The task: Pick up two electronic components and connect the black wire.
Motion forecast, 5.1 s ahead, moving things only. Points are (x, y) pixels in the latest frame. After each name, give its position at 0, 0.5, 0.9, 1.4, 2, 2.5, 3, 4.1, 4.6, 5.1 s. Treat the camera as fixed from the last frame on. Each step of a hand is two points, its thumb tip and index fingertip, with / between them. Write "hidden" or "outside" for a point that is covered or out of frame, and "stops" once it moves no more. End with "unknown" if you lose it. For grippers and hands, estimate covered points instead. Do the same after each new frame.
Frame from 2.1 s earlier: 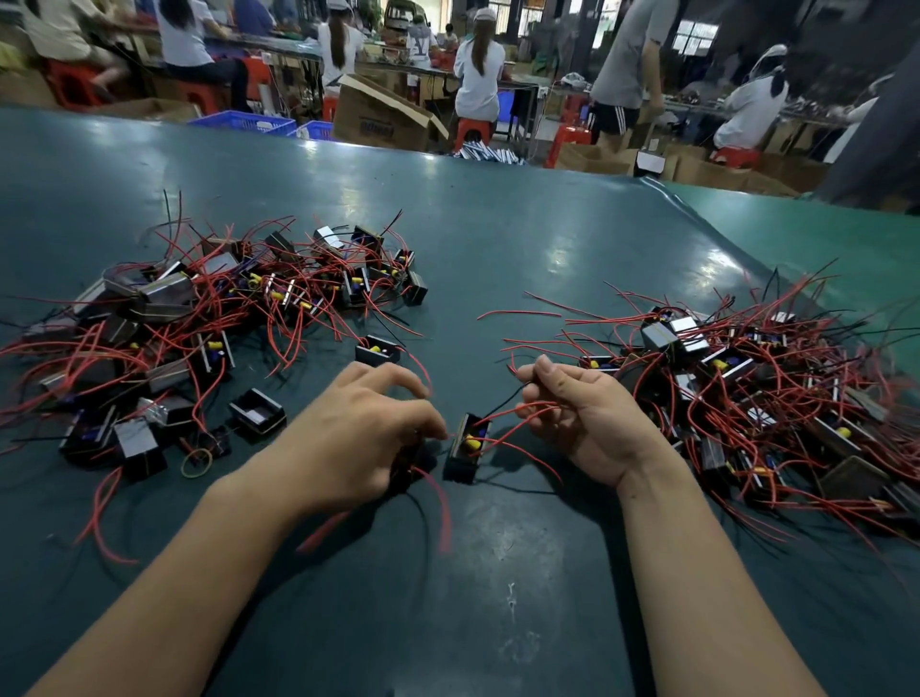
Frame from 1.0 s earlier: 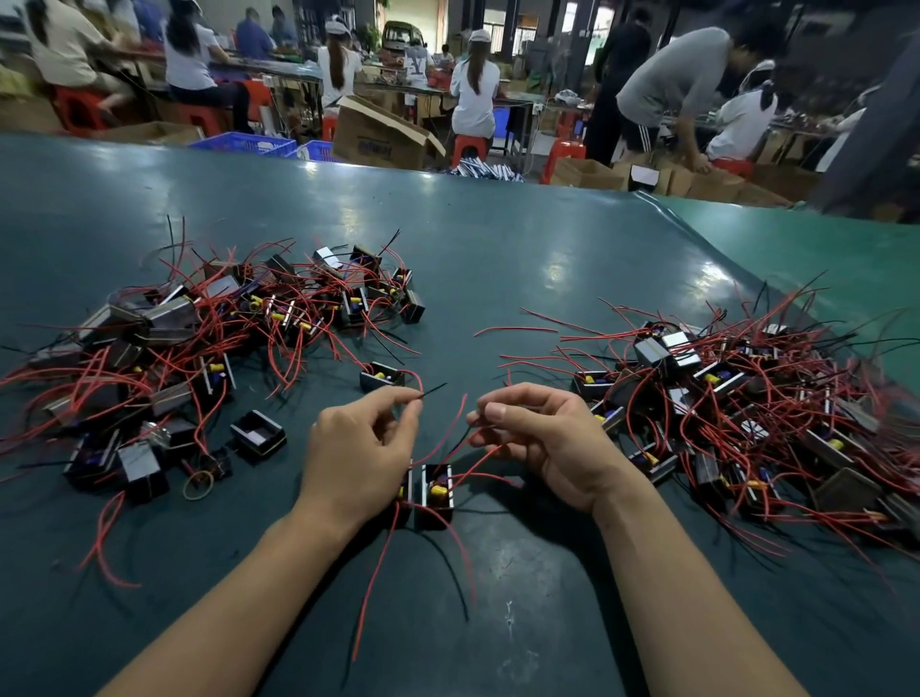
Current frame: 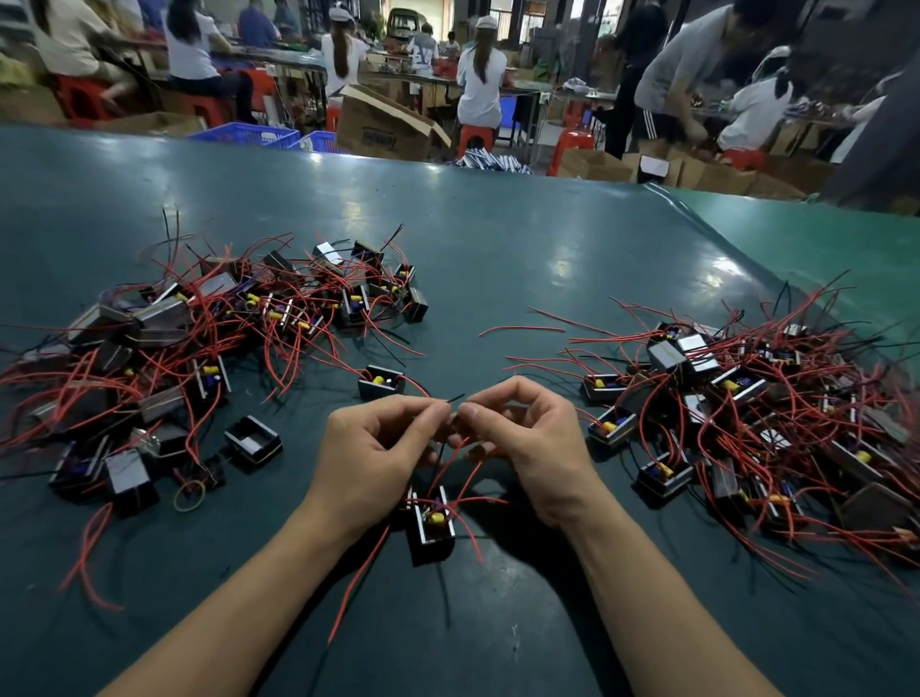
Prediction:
black electronic module with red and black wires: (434, 523) (422, 504) (424, 510) (419, 508) (414, 513) (414, 509) (413, 502) (414, 497) (412, 495) (416, 503)
right hand: (461, 415)/(472, 411) (465, 408)/(465, 407) (473, 402)/(475, 412) (502, 373)/(494, 396) (451, 412)/(457, 407) (460, 414)/(468, 418) (468, 404)/(471, 412) (461, 407)/(464, 410) (464, 403)/(457, 394) (464, 412)/(469, 435)

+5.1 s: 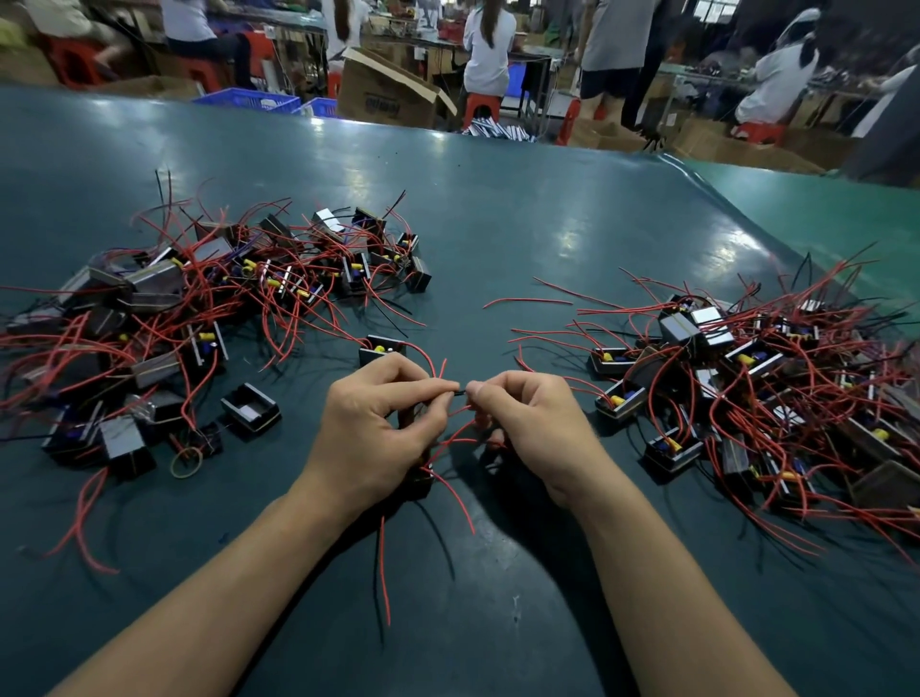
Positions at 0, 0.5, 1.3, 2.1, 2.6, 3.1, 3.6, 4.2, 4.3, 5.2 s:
left hand: (442, 391)/(456, 381) (436, 384)/(447, 377) (449, 391)/(460, 383) (435, 384)/(445, 383) (438, 383)/(448, 382) (429, 378)/(440, 370) (419, 367)/(419, 390) (429, 386)/(449, 390) (432, 391)/(450, 388) (443, 396)/(454, 391)
right hand: (467, 383)/(472, 406) (478, 387)/(475, 373) (462, 382)/(472, 389) (449, 379)/(472, 407) (463, 388)/(456, 379) (489, 339)/(476, 375) (470, 376)/(472, 381) (468, 378)/(467, 387) (465, 380)/(467, 389) (473, 374)/(473, 374)

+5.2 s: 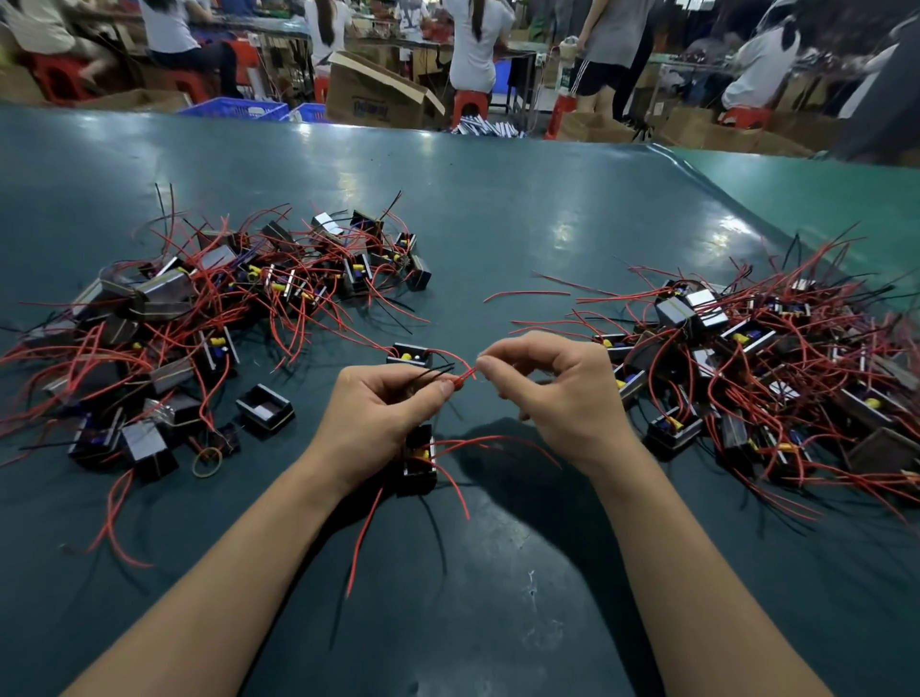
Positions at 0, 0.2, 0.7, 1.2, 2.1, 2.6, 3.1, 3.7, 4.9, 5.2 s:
black electronic module with red and black wires: (420, 460) (417, 460) (416, 462) (413, 455) (411, 461) (414, 461) (411, 457) (412, 457) (392, 419) (422, 421)
black electronic module with red and black wires: hidden hidden hidden hidden hidden hidden hidden hidden (362, 433) (387, 428)
left hand: (451, 386)/(461, 381) (447, 388)/(457, 387) (442, 378)/(454, 379) (434, 375)/(446, 378) (438, 384)/(443, 389) (442, 386)/(449, 397) (429, 376)/(437, 387) (439, 379)/(446, 388) (395, 339)/(401, 331) (375, 325)/(412, 326)
right hand: (479, 364)/(479, 364) (475, 370)/(477, 370) (475, 376)/(478, 377) (474, 379)/(477, 378) (469, 382)/(464, 380) (464, 376)/(470, 410) (471, 394)/(457, 364) (459, 371)/(472, 401) (379, 431)/(413, 389) (383, 437)/(416, 376)

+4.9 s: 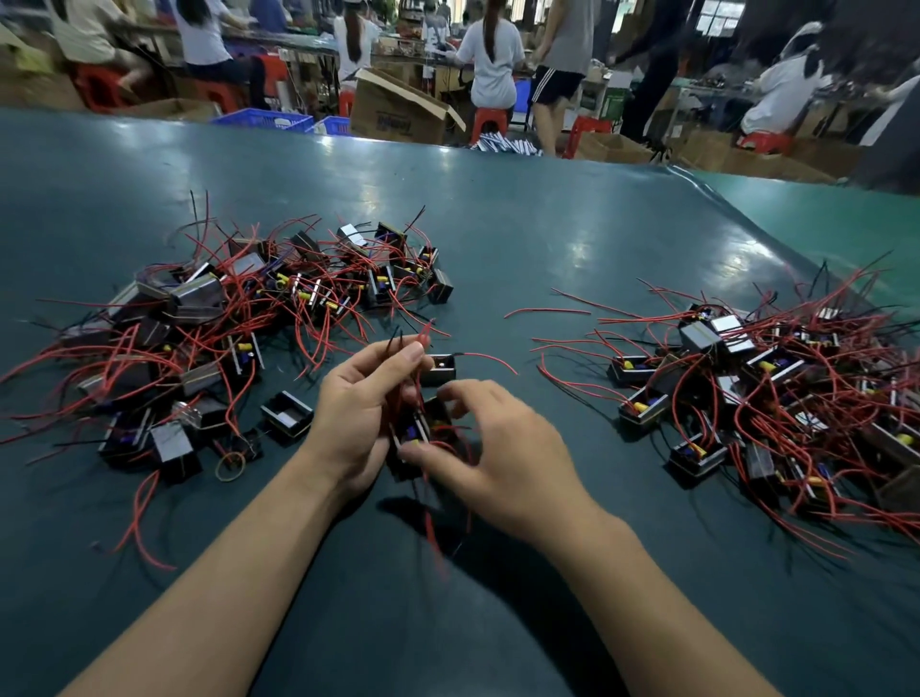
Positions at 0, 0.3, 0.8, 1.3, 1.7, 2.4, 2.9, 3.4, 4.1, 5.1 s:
black electronic module with red and black wires: (414, 433) (444, 436) (605, 349) (642, 373) stops
black electronic module with red and black wires: (400, 448) (423, 445) (583, 357) (620, 367) stops
black electronic module with red and black wires: (437, 369) (437, 369) (437, 369) (437, 369) (432, 368) (472, 399) (520, 395) (523, 409) (510, 423) (538, 453)
black electronic module with red and black wires: (379, 285) (379, 285) (379, 285) (379, 285) (379, 285) (379, 285) (379, 285) (392, 301) (411, 326) (450, 428)
left hand: (419, 352)/(425, 344) (402, 338)/(437, 340) (379, 333)/(418, 348) (371, 336)/(399, 349) (385, 346)/(397, 352) (454, 397)/(461, 390) (371, 381)/(333, 353) (407, 308)/(394, 295) (432, 331)/(423, 311) (437, 433)/(480, 419)
right hand: (401, 444)/(434, 402) (404, 449)/(438, 390) (561, 355)/(612, 337) (464, 397)/(472, 370) (546, 378)/(566, 365) (484, 390)/(477, 373) (527, 365)/(515, 350) (525, 342)/(530, 349) (558, 333)/(556, 333) (540, 359)/(539, 349)

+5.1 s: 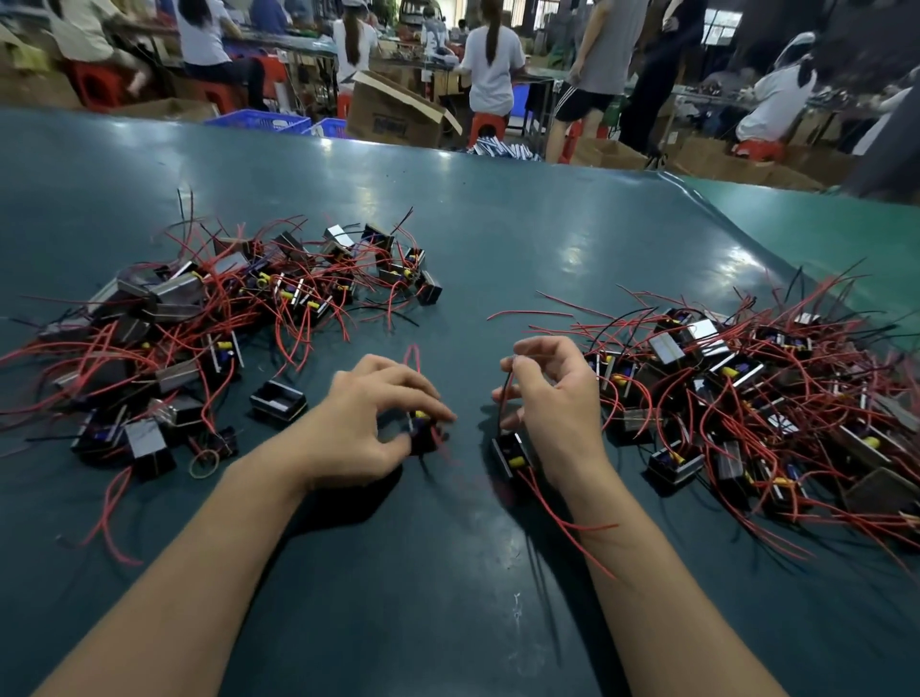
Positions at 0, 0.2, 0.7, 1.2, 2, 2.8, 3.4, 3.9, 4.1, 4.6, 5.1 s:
black electronic module with red and black wires: (512, 454) (508, 452) (479, 474) (474, 467) (464, 467) (442, 475) (460, 452) (421, 473) (422, 469) (423, 469) (430, 474)
black electronic module with red and black wires: (423, 428) (406, 372) (408, 409) (444, 432) (420, 462) (406, 474) (401, 474) (400, 478) hidden hidden hidden
left hand: (412, 434)/(455, 420) (423, 380)/(407, 351) (443, 370)/(454, 398) (448, 381)/(455, 363) (452, 392)/(458, 380) (458, 373)/(466, 384) (456, 378)/(463, 380) (448, 370)/(465, 373) (453, 381)/(466, 371) (456, 385)/(471, 381) (472, 399)/(482, 395)
right hand: (517, 361)/(515, 350) (528, 363)/(530, 351) (494, 374)/(500, 359) (485, 371)/(486, 353) (483, 365)/(480, 357) (468, 372)/(471, 369) (516, 342)/(514, 354) (469, 372)/(471, 372) (473, 367)/(474, 362) (470, 372)/(476, 383) (479, 400)/(504, 408)

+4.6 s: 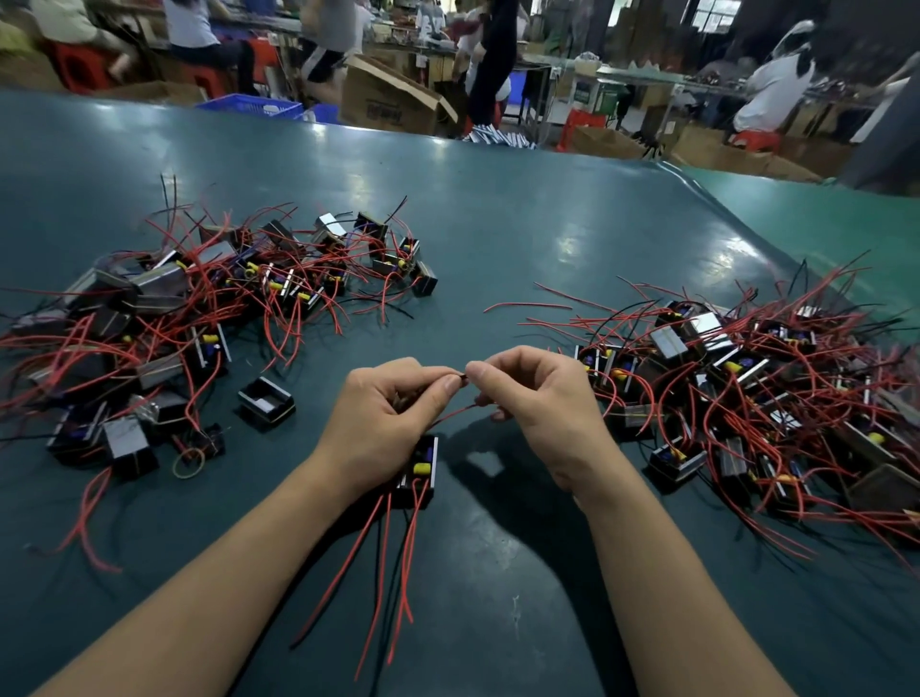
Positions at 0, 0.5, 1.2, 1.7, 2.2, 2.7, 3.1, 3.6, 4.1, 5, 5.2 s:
left hand: (453, 380)/(469, 377) (469, 396)/(479, 391) (447, 378)/(460, 378) (445, 365)/(452, 370) (459, 378)/(464, 375) (453, 379)/(456, 377) (453, 380)/(455, 382) (455, 383)/(457, 383) (449, 381)/(454, 383) (452, 377)/(460, 374) (452, 377)/(459, 376)
right hand: (467, 367)/(474, 379) (476, 396)/(503, 406) (470, 373)/(476, 377) (475, 363)/(479, 355) (459, 376)/(470, 395) (456, 378)/(460, 387) (482, 363)/(492, 371) (462, 378)/(474, 385) (487, 362)/(496, 373) (471, 371)/(473, 374) (473, 367)/(477, 371)

